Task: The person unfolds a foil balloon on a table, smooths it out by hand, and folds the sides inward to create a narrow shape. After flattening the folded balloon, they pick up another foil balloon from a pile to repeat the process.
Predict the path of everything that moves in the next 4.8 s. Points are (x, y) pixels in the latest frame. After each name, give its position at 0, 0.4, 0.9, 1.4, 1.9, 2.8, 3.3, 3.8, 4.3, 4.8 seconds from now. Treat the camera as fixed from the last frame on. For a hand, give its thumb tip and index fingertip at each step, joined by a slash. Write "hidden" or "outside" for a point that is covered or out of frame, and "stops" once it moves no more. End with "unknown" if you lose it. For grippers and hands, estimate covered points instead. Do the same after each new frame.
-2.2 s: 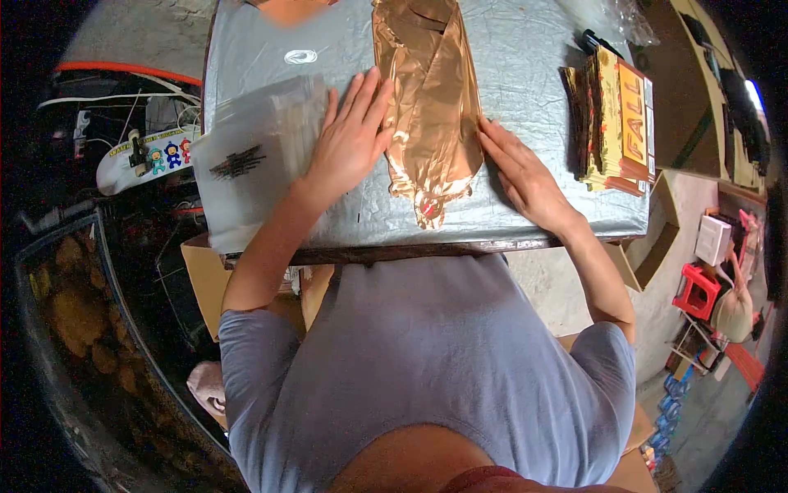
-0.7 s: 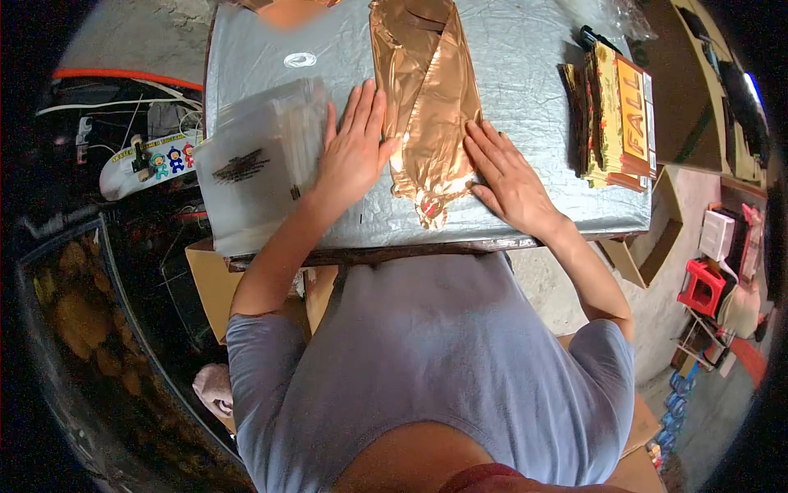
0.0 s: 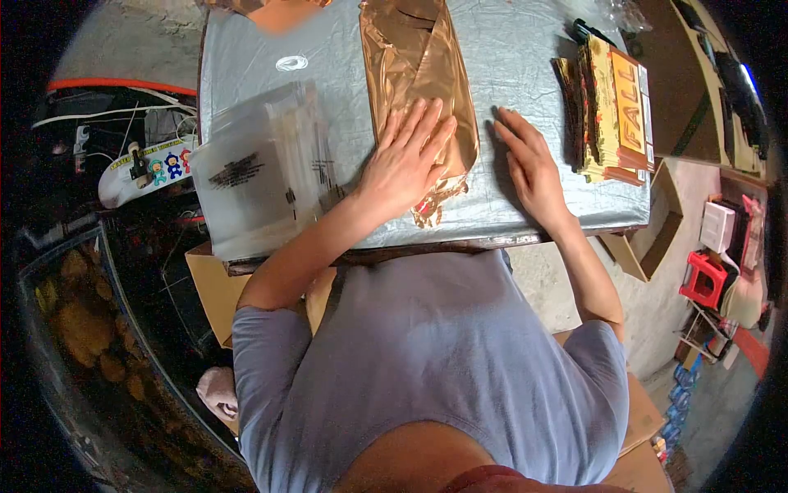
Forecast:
right hand: (514, 156)/(497, 123) (509, 161)/(492, 128) (482, 177)/(471, 136) (464, 143)/(463, 96) (442, 82)/(447, 46) (429, 43)/(437, 10) (435, 41)/(441, 4) (458, 101)/(437, 64) (440, 161)/(433, 113) (404, 192)/(391, 141)

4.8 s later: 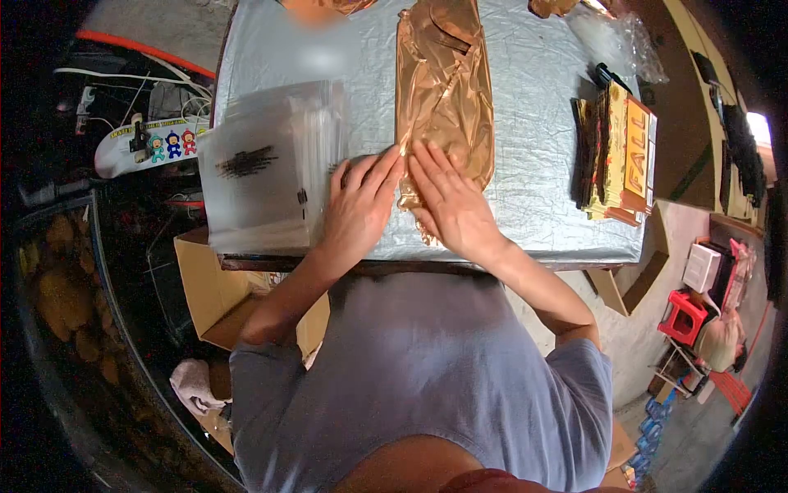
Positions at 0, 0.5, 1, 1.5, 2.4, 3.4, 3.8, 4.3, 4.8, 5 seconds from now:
left hand: (390, 192)/(399, 161) (392, 152)/(402, 118) (416, 76)/(433, 47) (425, 88)/(416, 45) (421, 88)/(411, 44) (427, 66)/(401, 20) (444, 61)/(441, 17) (452, 122)/(477, 87) stops
right hand: (419, 209)/(416, 157) (413, 214)/(410, 162) (451, 88)/(448, 50) (441, 87)/(440, 53) (440, 96)/(436, 63) (404, 209)/(386, 154) unknown

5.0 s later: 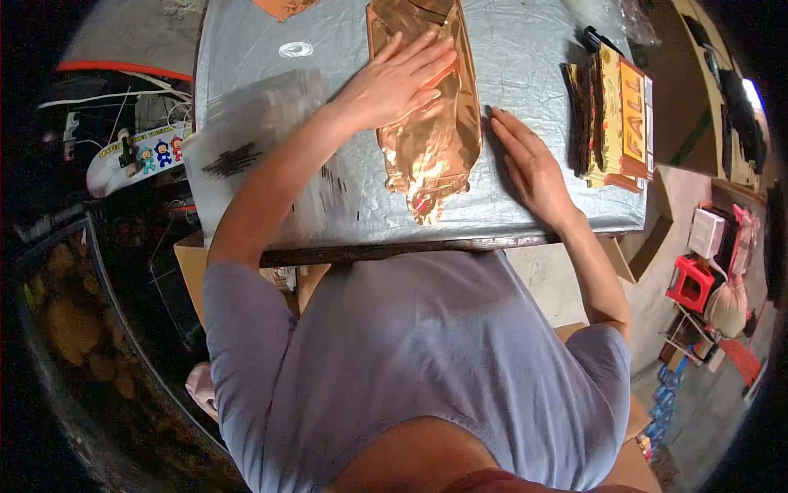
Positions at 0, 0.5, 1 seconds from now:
left hand: (435, 93)/(457, 55) (368, 97)/(389, 74) (367, 62)/(382, 45)
right hand: (513, 157)/(495, 119) (502, 165)/(485, 130) (505, 78)/(489, 61)

